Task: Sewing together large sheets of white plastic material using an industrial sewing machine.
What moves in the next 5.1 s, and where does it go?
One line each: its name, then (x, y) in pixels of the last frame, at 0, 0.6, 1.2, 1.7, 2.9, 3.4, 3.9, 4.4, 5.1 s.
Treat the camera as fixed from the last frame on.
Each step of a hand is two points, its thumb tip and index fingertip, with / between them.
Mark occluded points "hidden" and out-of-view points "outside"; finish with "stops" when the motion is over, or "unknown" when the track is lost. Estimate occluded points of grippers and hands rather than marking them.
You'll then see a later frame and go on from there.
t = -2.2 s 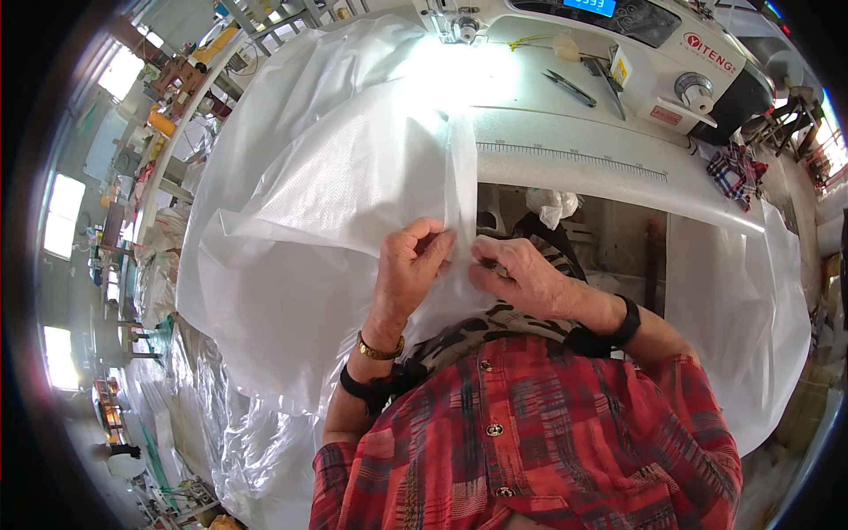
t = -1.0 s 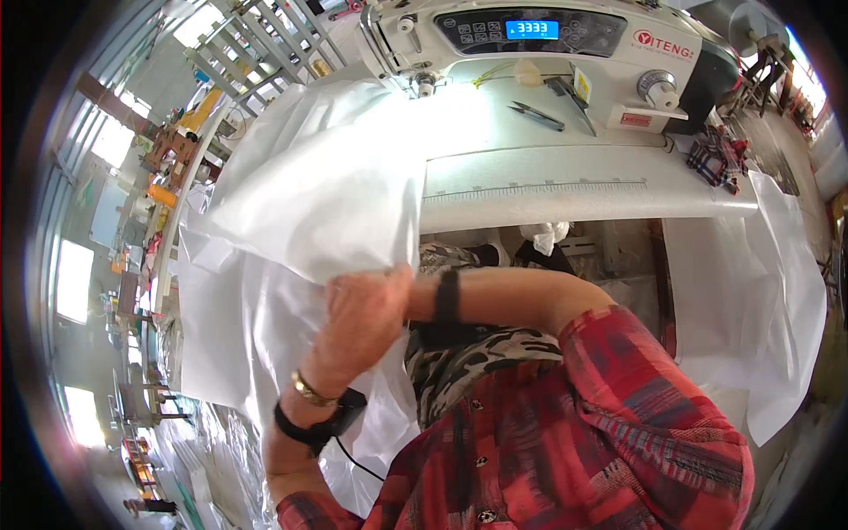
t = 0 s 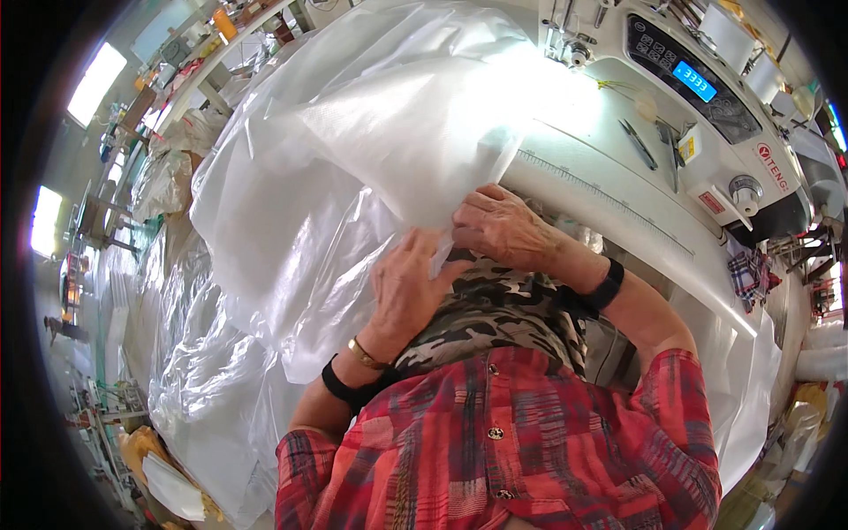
large white plastic sheet: (364, 179) (369, 180) (374, 167) (400, 132) (404, 105) (413, 90) (402, 88) (394, 85) (394, 140)
left hand: (454, 252)/(444, 232) (446, 239)/(454, 212) (450, 240)/(462, 224) (470, 235)/(469, 234) (513, 151)/(513, 142) (518, 121)/(513, 119) (521, 115)/(514, 115) (513, 108)/(514, 91) (394, 286)/(398, 284)
right hand: (471, 247)/(462, 239) (478, 194)/(487, 181) (507, 150)/(514, 125) (517, 133)/(535, 118) (536, 127)/(536, 126) (534, 131)/(534, 132) (536, 131)/(534, 131) (524, 133)/(534, 125) (536, 130)/(543, 107)

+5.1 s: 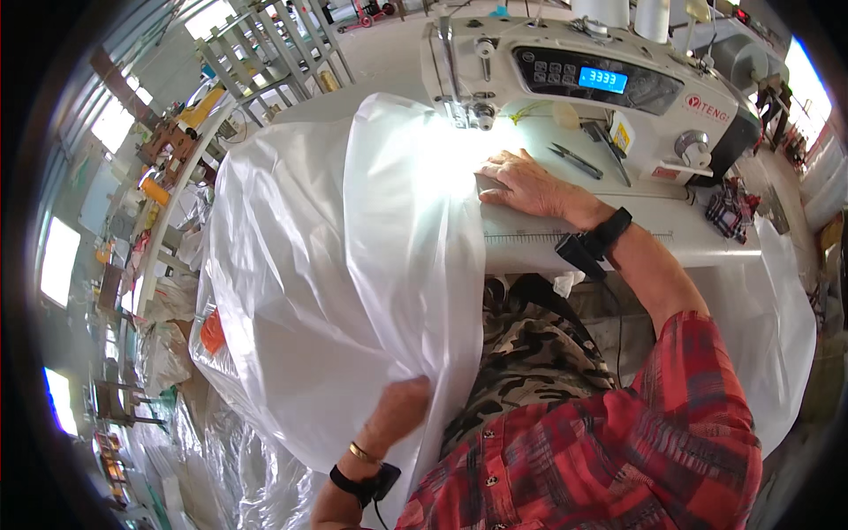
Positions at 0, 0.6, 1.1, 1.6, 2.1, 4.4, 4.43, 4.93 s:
large white plastic sheet: (358, 272) (368, 262) (355, 294) (362, 313) (380, 354) (339, 370) stops
left hand: (420, 396)/(423, 393) (328, 213)/(318, 208) (280, 311)/(275, 314) (477, 397)/(478, 389) (350, 370)/(355, 361) outside/(263, 527) outside/(265, 526) (487, 472)/(495, 464)
right hand: (480, 201)/(475, 171) (477, 204)/(467, 199) (493, 179)/(493, 178) (482, 369)/(467, 362) (509, 403)/(497, 397) (610, 268)/(603, 257) (612, 260)/(605, 250) (592, 236)/(590, 227)

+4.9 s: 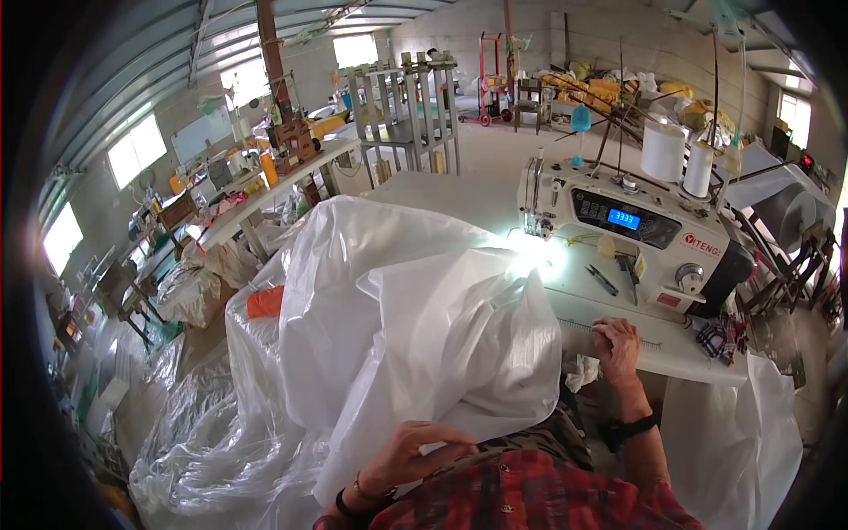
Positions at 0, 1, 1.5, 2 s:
large white plastic sheet: (411, 325) (425, 293) (393, 289) (420, 312)
left hand: (463, 449)/(472, 442) (457, 252)/(457, 236) (453, 270)/(448, 249) (459, 268)/(450, 250)
right hand: (596, 335)/(596, 329) (572, 327)/(542, 309) (599, 227)/(582, 218) (741, 264)/(695, 270)

